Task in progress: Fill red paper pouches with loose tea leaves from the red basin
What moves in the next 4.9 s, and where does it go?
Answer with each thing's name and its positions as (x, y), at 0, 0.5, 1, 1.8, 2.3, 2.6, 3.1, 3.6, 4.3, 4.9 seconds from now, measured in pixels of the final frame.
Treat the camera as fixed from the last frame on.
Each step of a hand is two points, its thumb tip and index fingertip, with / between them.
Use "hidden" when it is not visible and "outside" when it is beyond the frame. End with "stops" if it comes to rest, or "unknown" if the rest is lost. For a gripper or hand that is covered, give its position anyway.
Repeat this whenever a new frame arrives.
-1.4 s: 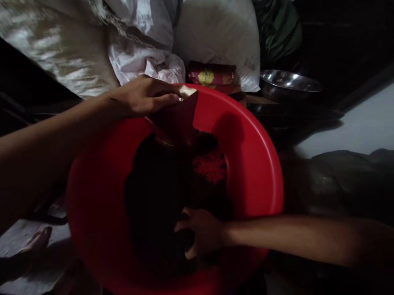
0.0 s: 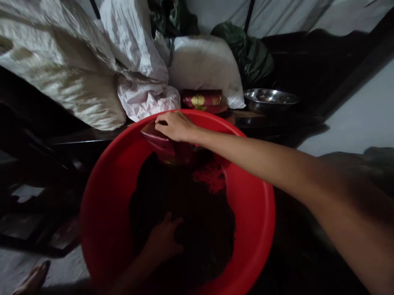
open red paper tea pouch: (168, 142) (182, 153) (177, 151) (175, 157) (174, 150) (175, 155) (178, 155) (175, 154) (176, 154) (184, 150)
left hand: (177, 251)/(184, 224) (176, 150)/(184, 129) (175, 136)/(186, 133) (163, 135)/(165, 134) (184, 262)/(181, 219) (175, 235)/(182, 219) (178, 145)/(189, 139) (177, 137)/(183, 135) (183, 234)/(166, 198) (186, 182)/(192, 170)
right hand: (158, 126)/(157, 127) (185, 112)/(178, 113) (184, 188)/(186, 179) (166, 137)/(158, 127) (168, 134)/(165, 132) (160, 131)/(162, 136) (220, 110)/(211, 119) (208, 278)/(192, 252) (165, 142)/(164, 140) (171, 121)/(173, 134)

